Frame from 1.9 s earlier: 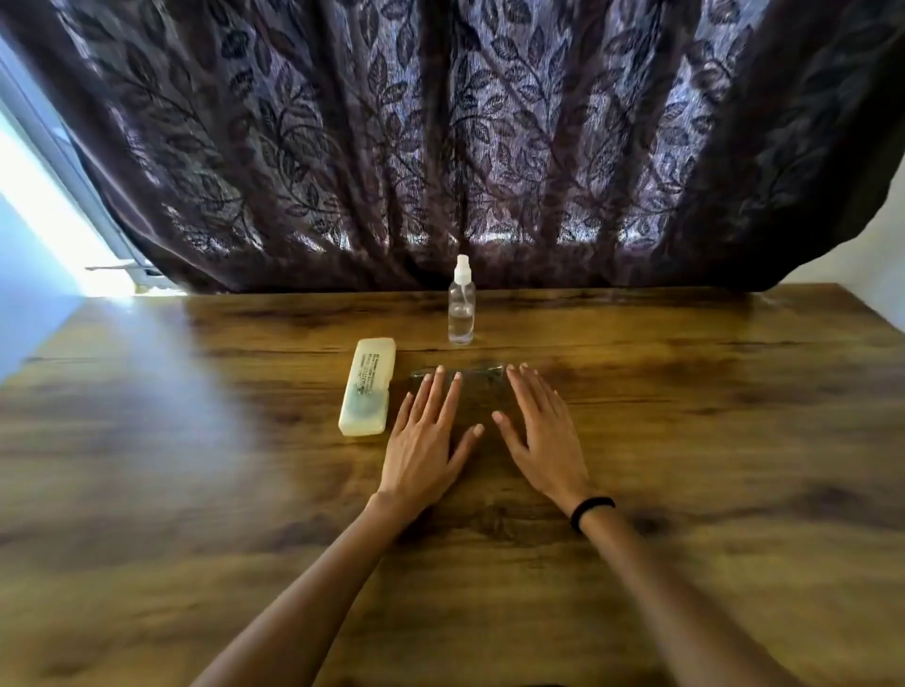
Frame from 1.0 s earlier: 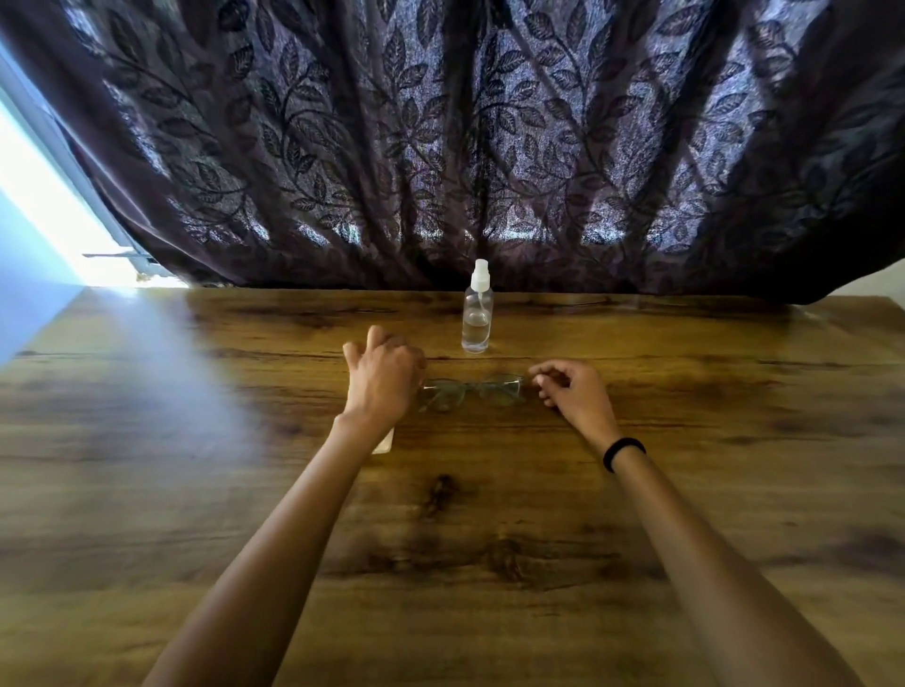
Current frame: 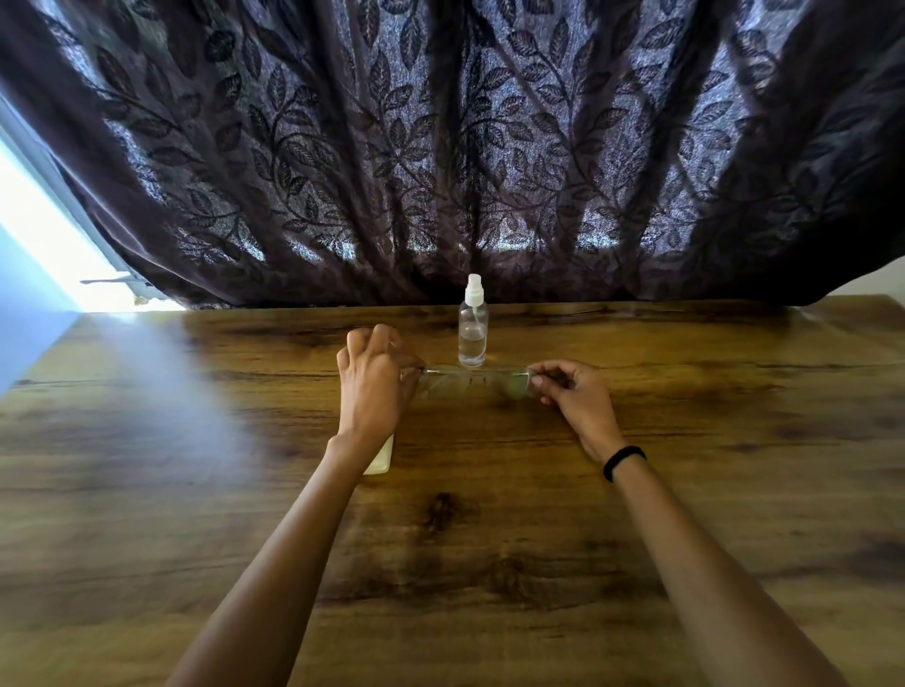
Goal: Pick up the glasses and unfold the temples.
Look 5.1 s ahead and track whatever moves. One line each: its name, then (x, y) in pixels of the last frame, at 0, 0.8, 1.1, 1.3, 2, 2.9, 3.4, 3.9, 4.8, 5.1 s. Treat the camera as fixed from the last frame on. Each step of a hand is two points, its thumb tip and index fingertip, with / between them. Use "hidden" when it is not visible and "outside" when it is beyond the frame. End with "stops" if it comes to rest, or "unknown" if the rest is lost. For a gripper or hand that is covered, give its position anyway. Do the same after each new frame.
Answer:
clear-framed eyeglasses: (475, 381) (493, 307) (506, 303) (504, 302) (493, 333) (497, 349) (504, 337) (500, 355) (504, 350) (509, 359)
left hand: (416, 375)/(416, 365) (459, 357)/(458, 342) (477, 359)/(477, 349) (479, 365)/(478, 354) (475, 298)/(477, 282) (469, 341)/(493, 331) (451, 332)/(470, 322) (446, 329)/(462, 323) (449, 343)/(464, 347) (440, 365)/(457, 376)
right hand: (533, 378)/(527, 367) (518, 329)/(518, 313) (503, 328)/(507, 315) (502, 325)/(506, 315) (527, 331)/(523, 331) (541, 346)/(529, 346) (555, 325)/(547, 325) (557, 332)/(552, 332) (560, 340)/(562, 335) (574, 344)/(576, 343)

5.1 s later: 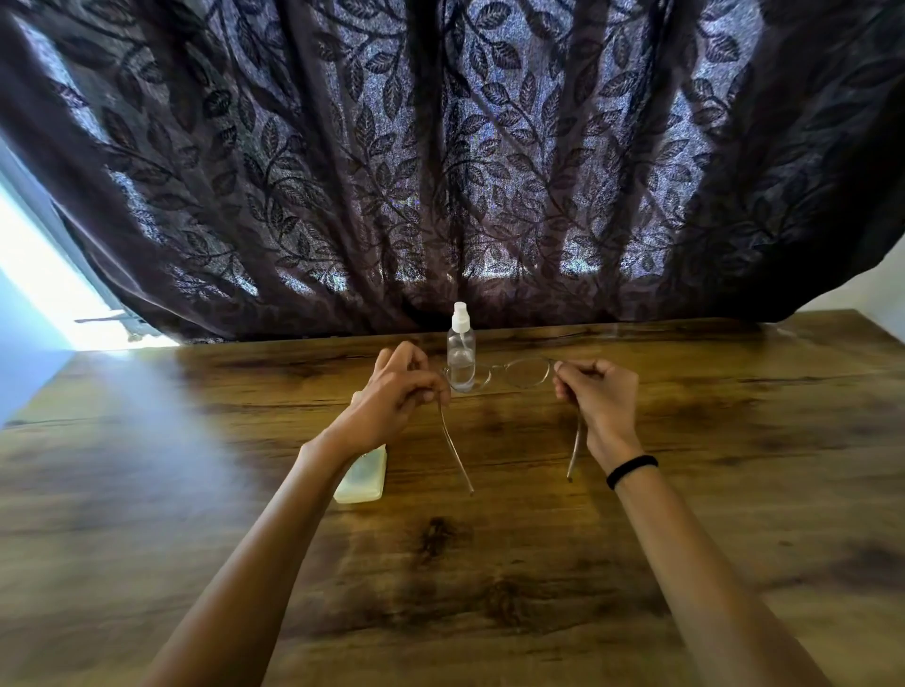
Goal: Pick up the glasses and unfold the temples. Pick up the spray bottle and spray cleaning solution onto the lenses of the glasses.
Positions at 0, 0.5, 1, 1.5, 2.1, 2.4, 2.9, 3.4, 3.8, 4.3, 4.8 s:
clear-framed eyeglasses: (495, 382) (483, 408) (482, 407) (470, 405) (478, 400) (487, 401) (466, 309) (468, 274) (469, 274) (468, 277) (473, 285)
clear spray bottle with white nozzle: (461, 350) (461, 350) (461, 350) (455, 344) (492, 290) (533, 296) (536, 339) (559, 300) (562, 298) (596, 274) (603, 279)
left hand: (429, 390)/(446, 401) (430, 439)/(441, 431) (429, 437)/(441, 410) (426, 434)/(443, 411) (433, 414)/(442, 403) (427, 398)/(442, 386) (419, 339)/(423, 329) (402, 288)/(410, 279) (404, 288)/(411, 278) (403, 292)/(412, 280) (410, 300)/(417, 283)
right hand: (557, 366)/(559, 365) (531, 402)/(533, 403) (478, 344)/(494, 324) (437, 346)/(460, 320) (479, 287)/(519, 218) (506, 285)/(544, 209) (515, 296)/(538, 236) (530, 278)/(549, 220) (535, 274)/(546, 225) (565, 251)/(592, 201) (580, 266)/(589, 226)

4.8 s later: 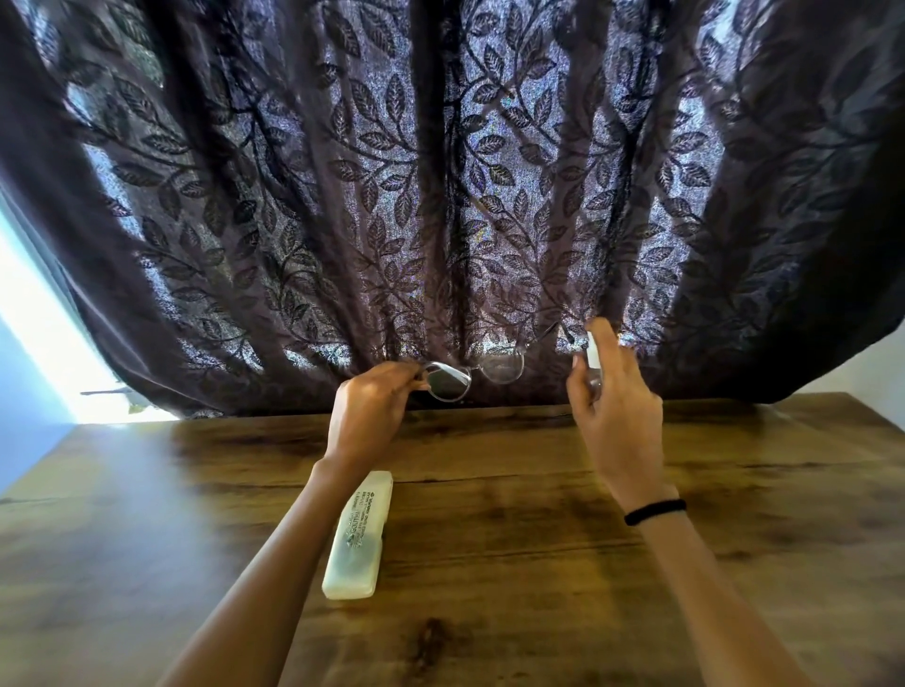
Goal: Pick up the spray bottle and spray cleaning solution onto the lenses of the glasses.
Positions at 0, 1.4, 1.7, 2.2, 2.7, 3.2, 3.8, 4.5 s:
clear-framed eyeglasses: (474, 371) (477, 397) (485, 397) (483, 403) (497, 385) (489, 383) (477, 391) (475, 377)
clear spray bottle with white nozzle: (595, 385) (597, 511) stops
left hand: (413, 385)/(420, 369) (408, 394)/(416, 381) (410, 391)/(418, 381) (414, 400)/(418, 391) (449, 397)/(442, 382) (479, 388)/(486, 372) (454, 401)/(471, 383) (401, 386)/(403, 371)
right hand: (575, 359)/(581, 323) (619, 412)/(610, 398) (564, 389)/(568, 365) (539, 382)/(542, 368) (524, 376)/(531, 369) (501, 392)/(509, 386) (485, 399)/(492, 386) (562, 462)/(606, 405)

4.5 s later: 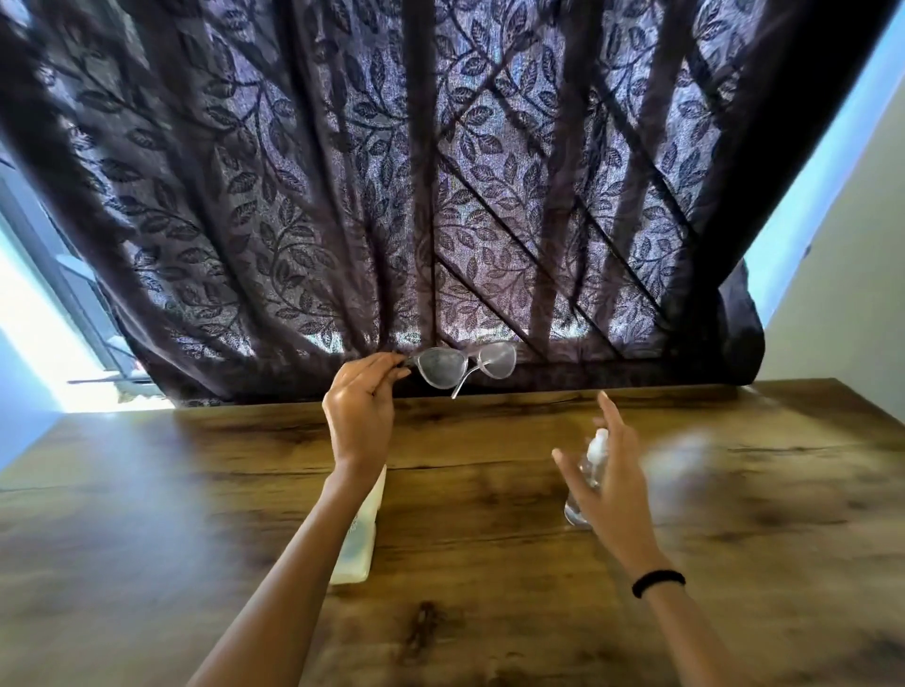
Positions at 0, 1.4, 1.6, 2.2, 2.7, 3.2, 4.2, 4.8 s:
clear-framed eyeglasses: (468, 363) (459, 361) (463, 360) (466, 365) (469, 370) (483, 385) (478, 488) (476, 504)
clear spray bottle with white nozzle: (588, 479) (597, 391) (597, 395) (606, 478) (600, 494) stops
left hand: (393, 372)/(395, 357) (385, 369)/(385, 353) (388, 369)/(388, 353) (390, 371)/(393, 356) (391, 375)/(391, 357) (397, 381)/(404, 360) (409, 487)/(424, 476) (397, 476)/(423, 448)
right hand: (554, 447)/(599, 390) (574, 348)/(585, 314) (575, 353)/(587, 320) (582, 456)/(611, 414) (615, 436)/(616, 417) (535, 349)/(538, 380) (540, 444)/(540, 447) (509, 449)/(530, 455)

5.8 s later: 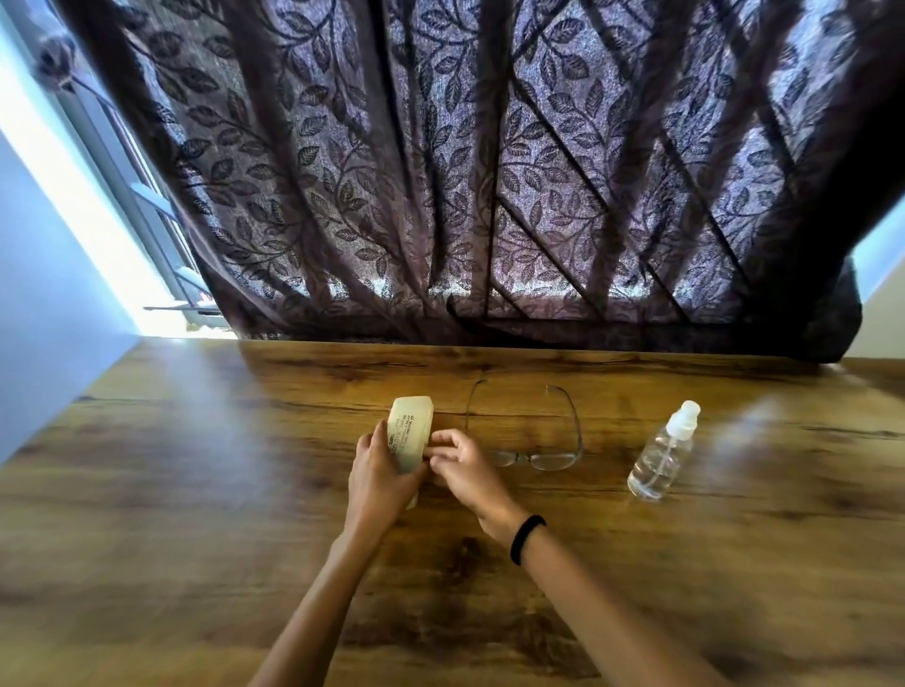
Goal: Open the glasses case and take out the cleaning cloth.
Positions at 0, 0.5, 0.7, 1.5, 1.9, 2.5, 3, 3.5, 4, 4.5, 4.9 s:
cream plastic glasses case: (407, 442) (401, 445) (392, 449) (374, 446) stops
light blue-green cleaning cloth: hidden (398, 469) (398, 469) (389, 462) (383, 455) (478, 415) (521, 417) (541, 428) (530, 433) (532, 431) (528, 420)
left hand: (427, 461)/(380, 414) (400, 443)/(379, 421) (376, 438)/(389, 437) (363, 435)/(378, 443) (355, 431)/(358, 417) (356, 428)/(334, 402) (500, 391)/(512, 398) (516, 422)/(514, 391) (517, 413)/(526, 405) (521, 418)/(509, 381) (518, 429)/(516, 391)
right hand: (435, 460)/(427, 439) (405, 473)/(417, 438) (406, 479)/(420, 432) (380, 454)/(395, 450) (397, 435)/(398, 446) (486, 407)/(477, 404) (530, 412)/(523, 407) (524, 441)/(527, 423) (532, 425)/(534, 424) (550, 414)/(561, 407) (536, 424)/(534, 390)

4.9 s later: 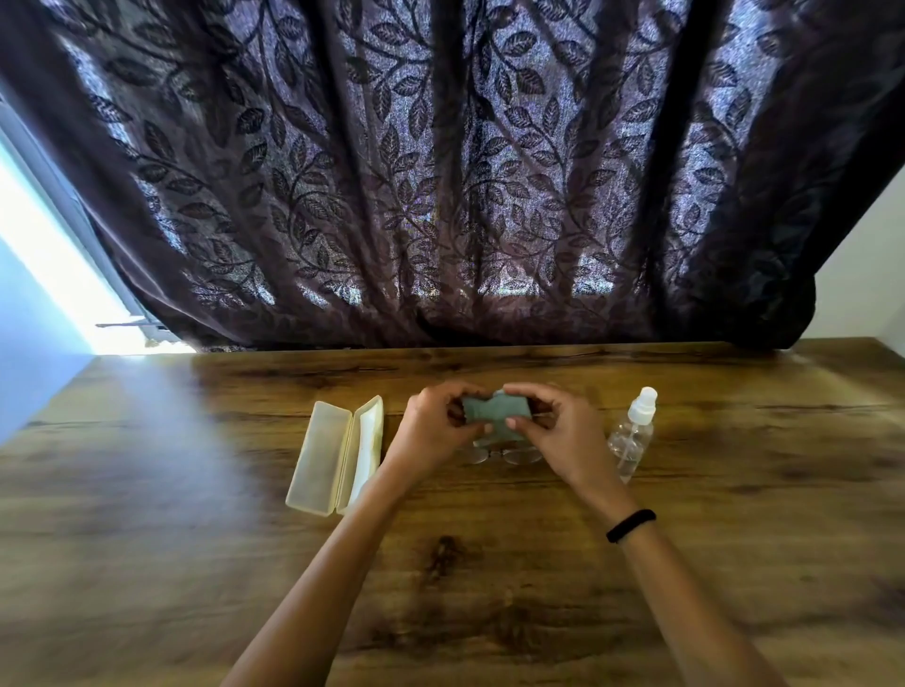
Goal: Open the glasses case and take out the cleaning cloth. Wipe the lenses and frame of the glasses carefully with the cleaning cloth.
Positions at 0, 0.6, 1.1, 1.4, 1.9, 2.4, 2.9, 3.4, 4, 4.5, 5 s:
clear-framed eyeglasses: (495, 453) (495, 453) (495, 453) (495, 453) (493, 447) (500, 372) (496, 343) (517, 322) (520, 309) (508, 306) (512, 299)
light blue-green cleaning cloth: (496, 415) (492, 404) (501, 394) (519, 392) (524, 395) (536, 392) (505, 337) (458, 345) (464, 344) (497, 313) (466, 349)
left hand: (487, 424)/(484, 387) (488, 395)/(489, 396) (483, 389)/(487, 388) (438, 414)/(449, 396) (436, 453)/(455, 437) (440, 381)/(445, 368) (455, 361)/(457, 346) (446, 345)/(451, 337) (446, 335)/(451, 325) (433, 338)/(434, 321) (439, 333)/(437, 317)
right hand: (504, 418)/(501, 385) (510, 401)/(501, 386) (508, 395)/(498, 387) (530, 392)/(523, 383) (535, 395)/(529, 387) (541, 385)/(541, 367) (505, 340)/(511, 322) (465, 372)/(456, 335) (467, 369)/(461, 334) (505, 326)/(505, 291) (468, 363)/(461, 330)

